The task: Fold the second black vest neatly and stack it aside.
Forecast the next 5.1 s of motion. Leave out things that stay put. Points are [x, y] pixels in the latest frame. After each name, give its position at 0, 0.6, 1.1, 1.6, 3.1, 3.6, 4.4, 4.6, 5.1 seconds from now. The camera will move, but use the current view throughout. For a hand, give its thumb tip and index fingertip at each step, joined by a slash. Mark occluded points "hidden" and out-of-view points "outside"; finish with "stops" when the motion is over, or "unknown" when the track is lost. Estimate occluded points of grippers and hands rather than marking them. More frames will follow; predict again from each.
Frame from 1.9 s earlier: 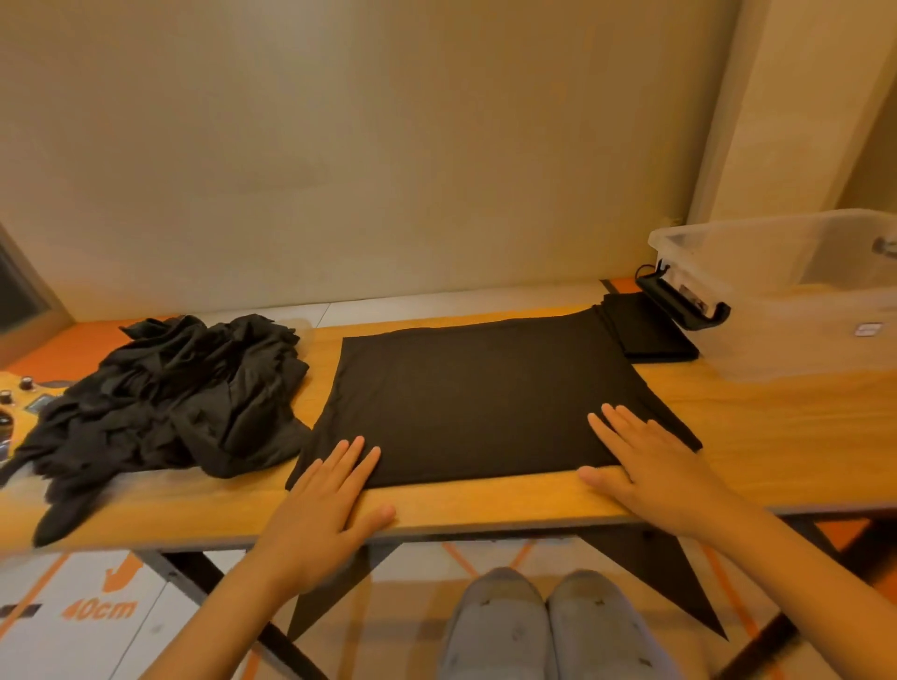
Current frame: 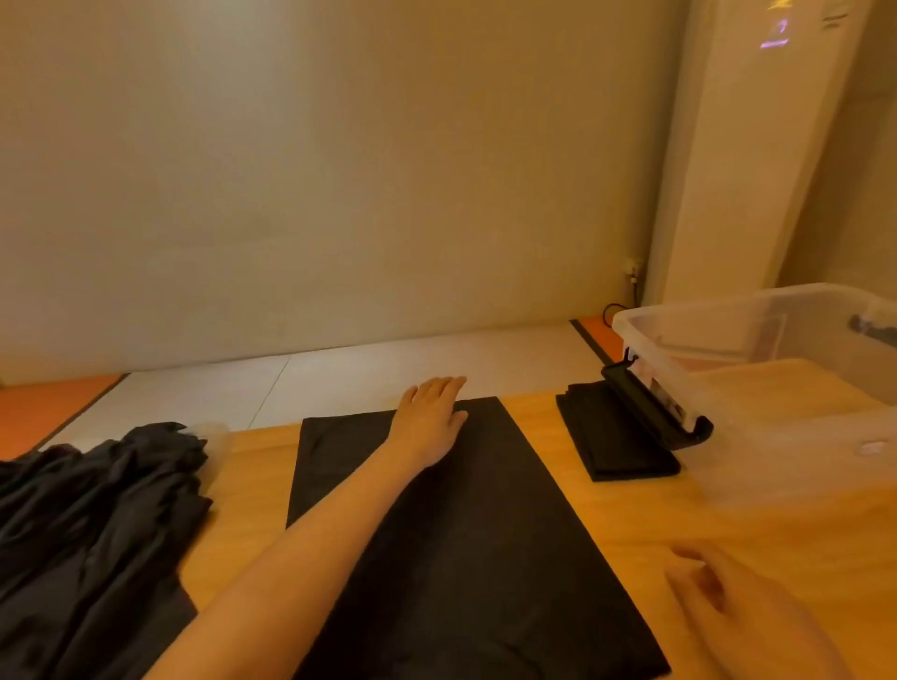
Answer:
black vest: [469, 547] [424, 574] [420, 620] [427, 620] outside [422, 510] stops
left hand: [463, 410]/[461, 373] [344, 624]/[338, 525] outside outside outside [292, 482]/[296, 485] [299, 467]/[306, 463] [297, 460]/[288, 440] [389, 516]/[374, 453]
right hand: [615, 590]/[634, 538] [486, 586]/[492, 523] outside outside/[559, 674] outside [517, 437]/[516, 453] [526, 419]/[528, 416] [518, 415]/[527, 397] [445, 467]/[457, 427]

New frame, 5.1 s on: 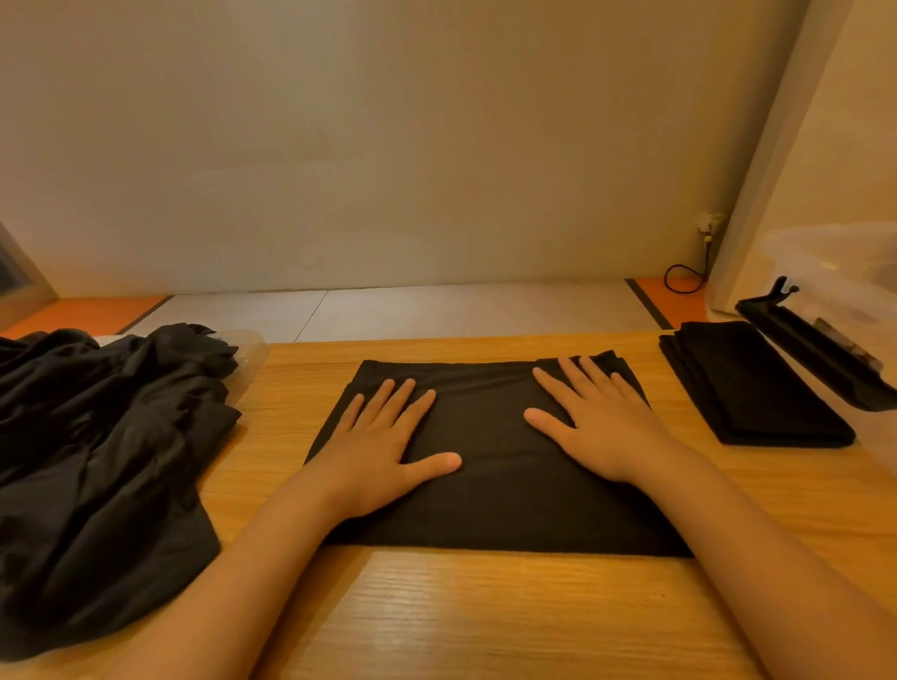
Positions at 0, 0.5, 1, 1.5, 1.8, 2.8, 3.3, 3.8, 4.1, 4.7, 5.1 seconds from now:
black vest: [488, 451] [487, 456] [492, 446] [505, 508] [505, 504] [495, 519] [510, 511] [502, 507] [507, 508] [501, 545] [510, 579]
left hand: [458, 455]/[434, 381] [472, 429]/[439, 378] [482, 436]/[462, 380] [467, 474]/[450, 400] [479, 549]/[458, 470] [470, 456]/[456, 401] [452, 429]/[417, 384] [462, 394]/[441, 351] [467, 397]/[432, 350] outside/[490, 573] outside/[469, 659]
right hand: [524, 406]/[536, 361] [470, 442]/[447, 398] [491, 432]/[490, 387] [497, 506]/[517, 431] [495, 527]/[493, 460] [480, 445]/[483, 396] [557, 418]/[570, 376] [488, 385]/[489, 349] [529, 372]/[544, 339] [554, 638]/[528, 530] outside/[574, 612]

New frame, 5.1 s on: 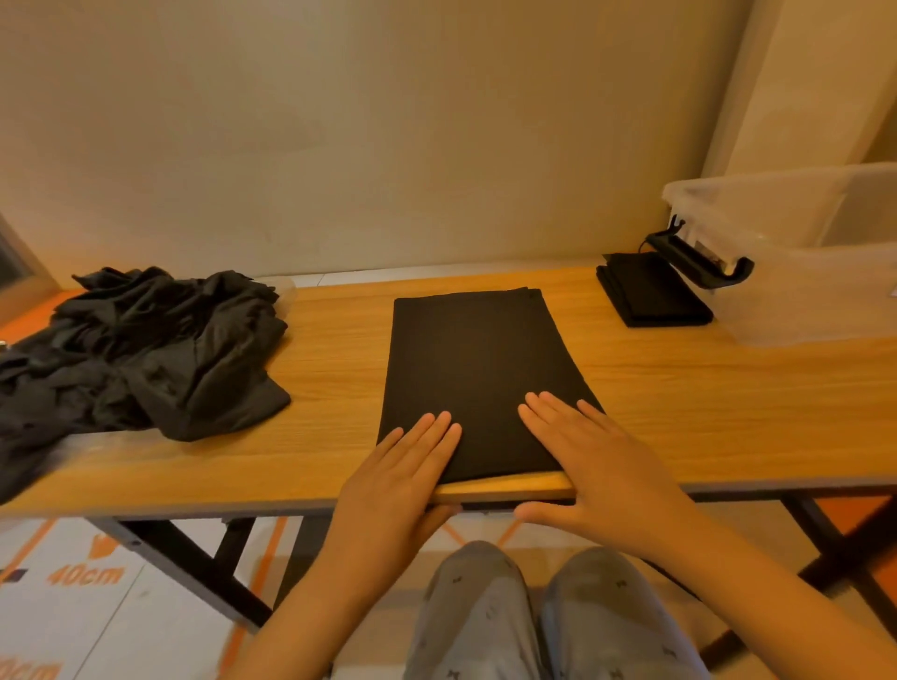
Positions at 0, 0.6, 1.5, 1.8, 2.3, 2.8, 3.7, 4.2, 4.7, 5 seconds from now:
black vest: [476, 379] [487, 409] [492, 347] [488, 357] [489, 355] [488, 347] [485, 350] [483, 386] stops
left hand: [462, 511]/[455, 432] [394, 539]/[442, 466] [424, 285]/[426, 290] [423, 306]/[426, 314] [421, 301]/[416, 306] [405, 284]/[396, 279] [443, 357]/[434, 324] [455, 346]/[457, 305] [430, 346]/[432, 320] [449, 352]/[426, 311]
right hand: [506, 507]/[515, 398] [611, 521]/[556, 462] [539, 285]/[543, 290] [539, 303]/[543, 309] [546, 292]/[552, 297] [562, 275]/[566, 283] [520, 349]/[537, 316] [500, 353]/[511, 313] [521, 349]/[527, 320] [499, 346]/[493, 308]

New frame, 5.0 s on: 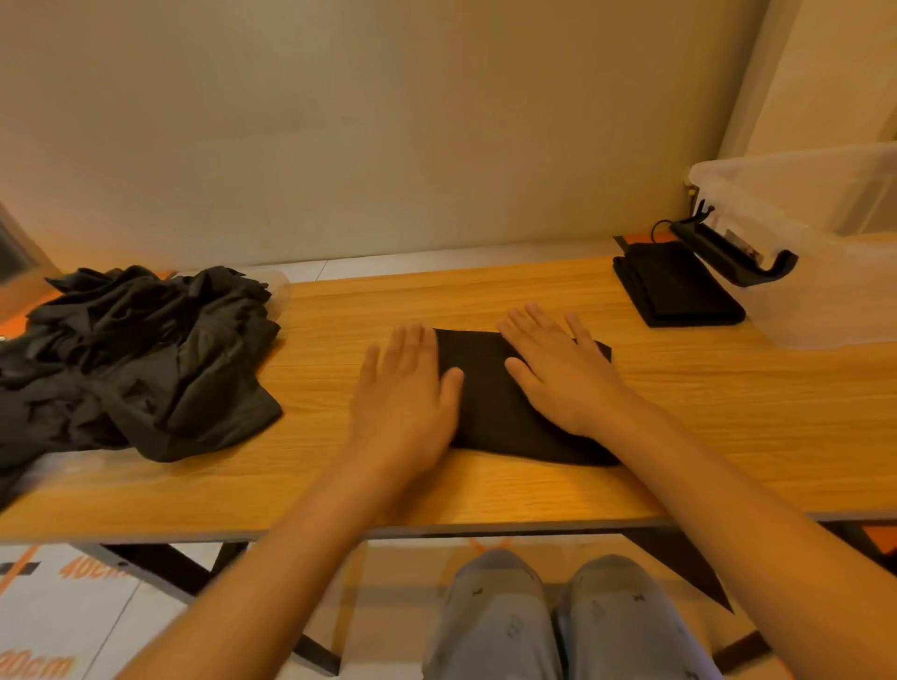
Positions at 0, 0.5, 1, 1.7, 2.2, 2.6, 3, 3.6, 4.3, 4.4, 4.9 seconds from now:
black vest: [491, 393] [485, 420] [489, 425] [496, 433] [491, 438] [502, 415] [490, 412] [494, 406] [489, 432] [489, 441] [489, 380]
left hand: [452, 363]/[427, 316] [449, 398]/[476, 381] [484, 450]/[491, 389] [507, 558]/[485, 427] [436, 541]/[468, 469] [411, 358]/[442, 362] [430, 277]/[448, 289] [462, 330]/[463, 299] [449, 529]/[473, 472] [437, 538]/[463, 489] [424, 343]/[430, 352]
right hand: [508, 353]/[502, 310] [511, 423]/[539, 371] [495, 432]/[487, 375] [545, 438]/[561, 380] [561, 575]/[529, 466] [568, 367]/[545, 360] [536, 289]/[531, 294] [522, 314]/[517, 291] [538, 562]/[497, 484] [553, 558]/[507, 493] [518, 322]/[514, 318]

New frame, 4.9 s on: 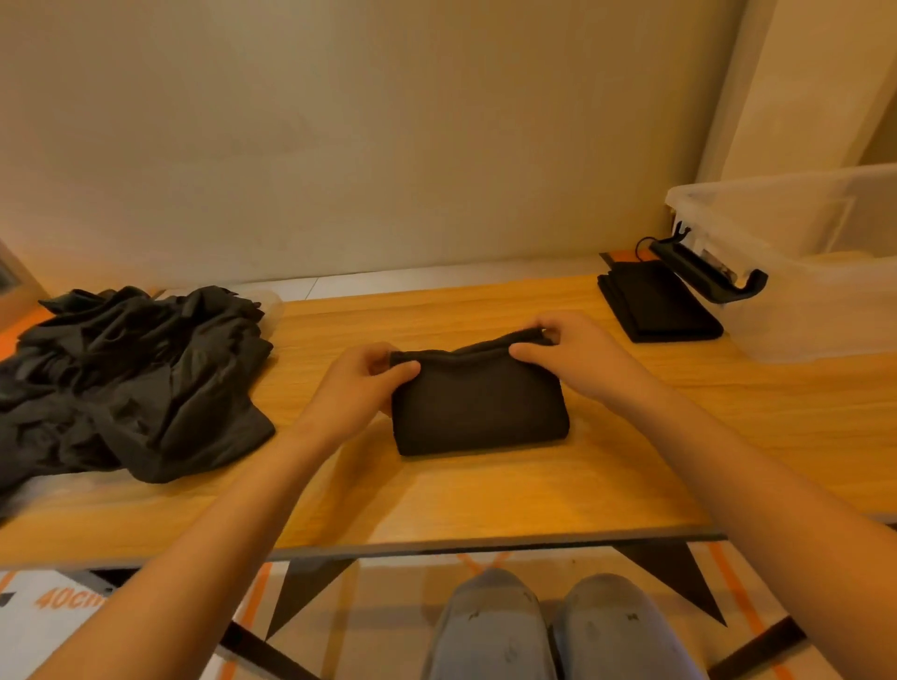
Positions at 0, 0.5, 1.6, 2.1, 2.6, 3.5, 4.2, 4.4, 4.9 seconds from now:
black vest: [479, 397] [477, 402] [502, 402] [507, 471] [524, 518] [612, 440] [643, 279] [630, 286] [625, 291]
left hand: [415, 361]/[421, 370] [423, 367]/[419, 362] [466, 388]/[453, 359] [469, 462]/[448, 447] [505, 557]/[536, 580] [596, 401]/[588, 391] [632, 271]/[631, 281] [617, 276]/[617, 281] [602, 273]/[593, 273]
right hand: [506, 340]/[503, 336] [513, 351]/[524, 341] [532, 373]/[546, 336] [565, 500]/[575, 504] [573, 531]/[586, 514] [672, 441]/[689, 420] [660, 300]/[686, 277] [655, 302]/[680, 284] [647, 301]/[673, 279]

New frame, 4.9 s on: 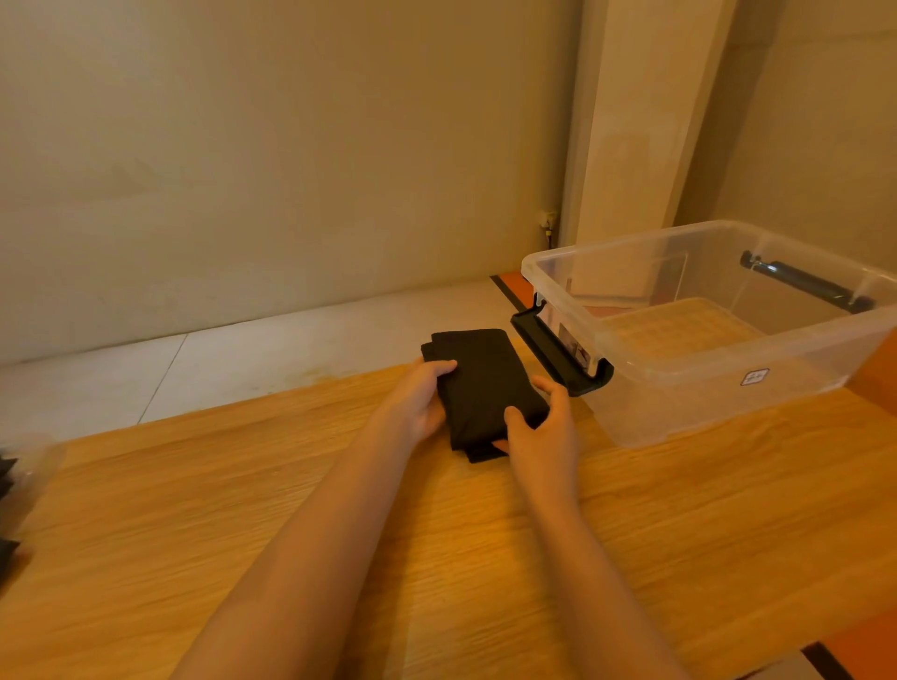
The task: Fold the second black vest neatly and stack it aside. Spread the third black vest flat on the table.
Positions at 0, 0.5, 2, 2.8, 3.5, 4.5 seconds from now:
black vest: [486, 386] [493, 377] [505, 388] [495, 384] stops
left hand: [462, 366]/[455, 360] [469, 355]/[447, 328] [488, 374]/[499, 340] [366, 424]/[357, 367] outside outside
right hand: [508, 403]/[532, 371] [520, 401]/[549, 371] [490, 412]/[511, 373] [403, 468]/[431, 395] outside outside

